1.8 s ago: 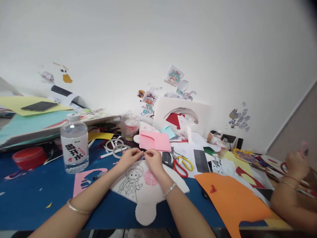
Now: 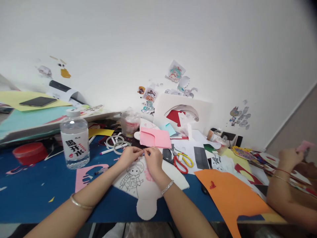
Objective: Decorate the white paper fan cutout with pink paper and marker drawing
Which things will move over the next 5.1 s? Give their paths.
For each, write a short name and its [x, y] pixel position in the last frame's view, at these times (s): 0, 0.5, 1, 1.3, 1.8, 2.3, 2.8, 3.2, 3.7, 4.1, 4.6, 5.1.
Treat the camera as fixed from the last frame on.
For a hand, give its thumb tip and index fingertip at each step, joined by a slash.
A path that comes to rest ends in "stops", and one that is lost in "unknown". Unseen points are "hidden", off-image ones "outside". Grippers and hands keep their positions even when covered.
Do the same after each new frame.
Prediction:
left hand: [144, 151]/[144, 155] [141, 152]/[142, 155] [121, 143]/[121, 143] [120, 144]/[118, 147] [139, 148]/[141, 150] [143, 151]/[142, 154] [142, 148]/[142, 150] [141, 145]/[141, 149] [146, 149]/[144, 153] stops
right hand: [146, 151]/[143, 152] [145, 152]/[142, 152] [149, 148]/[147, 148] [148, 148]/[147, 149] [147, 149]/[144, 152] [145, 152]/[141, 153] [144, 152]/[140, 148] [143, 152]/[140, 145] [146, 149]/[144, 149] stops

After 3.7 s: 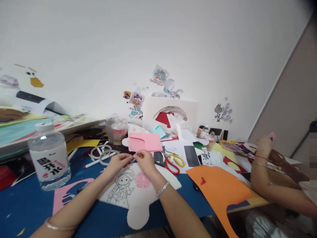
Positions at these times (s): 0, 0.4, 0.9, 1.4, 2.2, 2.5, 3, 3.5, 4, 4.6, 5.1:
left hand: [134, 156]/[133, 160] [134, 157]/[133, 161] [134, 158]/[134, 161] [135, 157]/[134, 161] [137, 172]/[141, 174] [140, 176]/[144, 179] [141, 179]/[140, 186] [144, 180]/[142, 187] [145, 177]/[140, 185] [146, 176]/[138, 182] [143, 172]/[143, 179]
right hand: [135, 156]/[133, 156] [135, 157]/[133, 158] [136, 157]/[134, 157] [136, 157]/[134, 158] [146, 179]/[145, 180] [146, 179]/[146, 178] [147, 178]/[148, 178] [146, 179]/[147, 179] [146, 179]/[147, 180] [146, 181]/[146, 181] [148, 177]/[149, 179]

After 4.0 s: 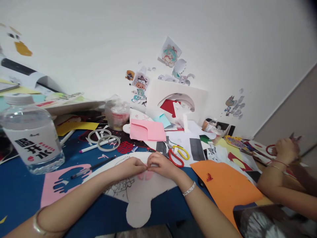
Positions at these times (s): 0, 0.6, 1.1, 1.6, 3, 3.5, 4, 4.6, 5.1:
thin white tape roll: [108, 143] [108, 143] [108, 143] [108, 143] [108, 143] [102, 136] [134, 141] [127, 139] [125, 141]
left hand: [146, 168]/[140, 176] [147, 167]/[138, 173] [144, 163]/[144, 169] [143, 161]/[143, 166] [111, 147]/[110, 145] [113, 136]/[115, 137] [136, 149]/[139, 145] [134, 147]/[135, 147] [131, 146]/[131, 149]
right hand: [147, 170]/[148, 170] [147, 172]/[147, 172] [150, 168]/[151, 170] [148, 171]/[146, 174] [158, 153]/[155, 156] [148, 133]/[144, 134] [138, 142]/[139, 145] [136, 145]/[137, 146] [137, 144]/[136, 143]

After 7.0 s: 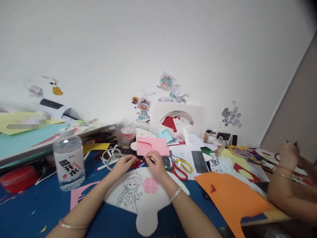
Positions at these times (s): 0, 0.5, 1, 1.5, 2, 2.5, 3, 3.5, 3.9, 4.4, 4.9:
left hand: [136, 158]/[136, 163] [142, 160]/[141, 167] [141, 159]/[140, 162] [140, 158]/[140, 162] [139, 159]/[140, 163] [139, 160]/[140, 163] [140, 160]/[140, 163] [140, 159]/[140, 163] [140, 160]/[141, 164] [141, 160]/[141, 163] [142, 161]/[143, 162]

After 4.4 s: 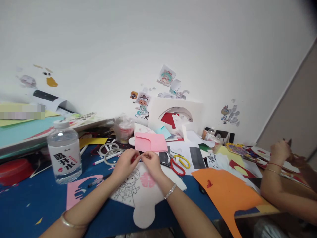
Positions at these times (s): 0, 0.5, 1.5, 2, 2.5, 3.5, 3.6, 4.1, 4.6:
left hand: [139, 155]/[139, 158] [140, 156]/[141, 157] [139, 156]/[139, 157] [138, 152]/[138, 154] [136, 155]/[137, 158] [137, 164]/[138, 169] [138, 168]/[139, 172] [141, 174]/[138, 177] [141, 175]/[135, 176]
right hand: [142, 156]/[140, 156] [142, 156]/[140, 157] [143, 158]/[141, 158] [167, 149]/[165, 151] [146, 168]/[144, 167] [142, 178]/[142, 178] stops

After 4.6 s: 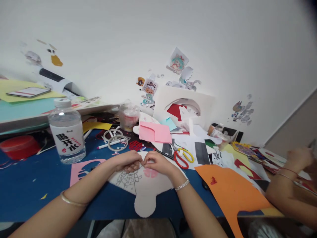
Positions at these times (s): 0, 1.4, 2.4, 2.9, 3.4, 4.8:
right hand: [144, 167]/[145, 166] [146, 166]/[147, 169] [144, 167]/[144, 166] [142, 167]/[140, 164] [154, 158]/[154, 155] [173, 151]/[172, 157]

